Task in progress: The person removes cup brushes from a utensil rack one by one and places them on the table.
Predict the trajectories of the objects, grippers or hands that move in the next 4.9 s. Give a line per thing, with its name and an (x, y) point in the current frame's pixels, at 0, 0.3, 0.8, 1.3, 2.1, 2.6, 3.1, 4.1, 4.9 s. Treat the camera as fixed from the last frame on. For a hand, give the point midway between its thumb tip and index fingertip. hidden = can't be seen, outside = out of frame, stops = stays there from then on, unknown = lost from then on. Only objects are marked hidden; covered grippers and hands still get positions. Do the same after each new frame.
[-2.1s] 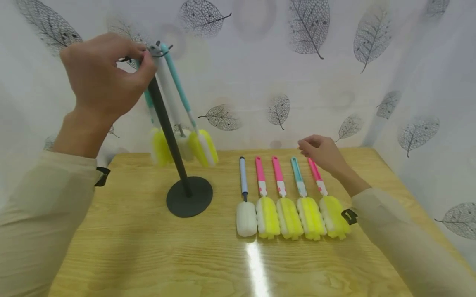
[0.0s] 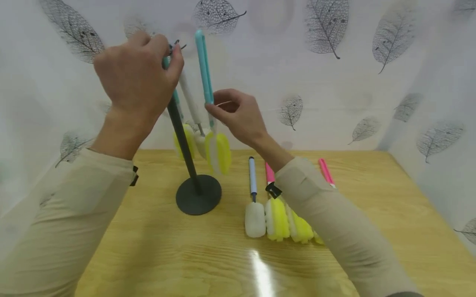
yellow sponge brush with teal handle: (211, 116) (242, 110) (336, 119) (375, 156) (365, 193) (358, 199) stops
left hand: (167, 49) (165, 46) (164, 45) (163, 43) (156, 44) (155, 45) (155, 40) (171, 47) (169, 49)
right hand: (209, 103) (240, 96) (338, 105) (379, 141) (359, 177) (352, 185) (351, 188) (261, 132) (196, 122)

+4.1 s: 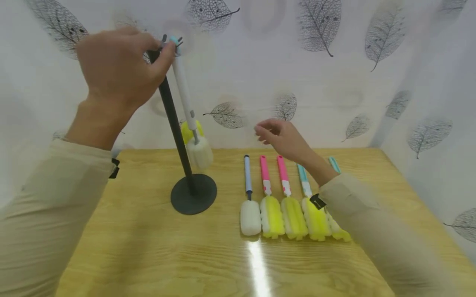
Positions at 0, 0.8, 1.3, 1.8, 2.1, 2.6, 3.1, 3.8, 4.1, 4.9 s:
white sponge brush with white handle: (190, 113) (188, 114) (194, 111) (234, 101) (303, 93) (399, 116) (399, 163) (367, 189) (364, 189) (369, 183)
right hand: (255, 130) (189, 120) (194, 119) (233, 107) (299, 101) (395, 122) (398, 160) (367, 191) (363, 190) (338, 156)

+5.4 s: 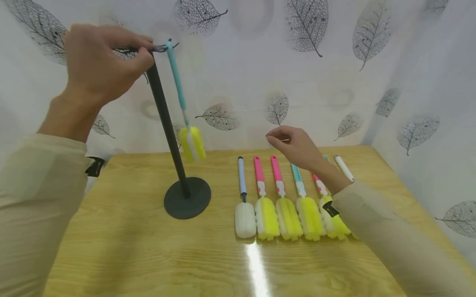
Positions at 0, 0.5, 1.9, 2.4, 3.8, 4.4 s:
yellow sponge brush with teal handle: (184, 114) (184, 114) (205, 105) (313, 102) hidden (372, 187)
left hand: (146, 43) (150, 44) (161, 45) stops
right hand: (268, 139) (216, 118) (205, 96) (315, 92) unknown

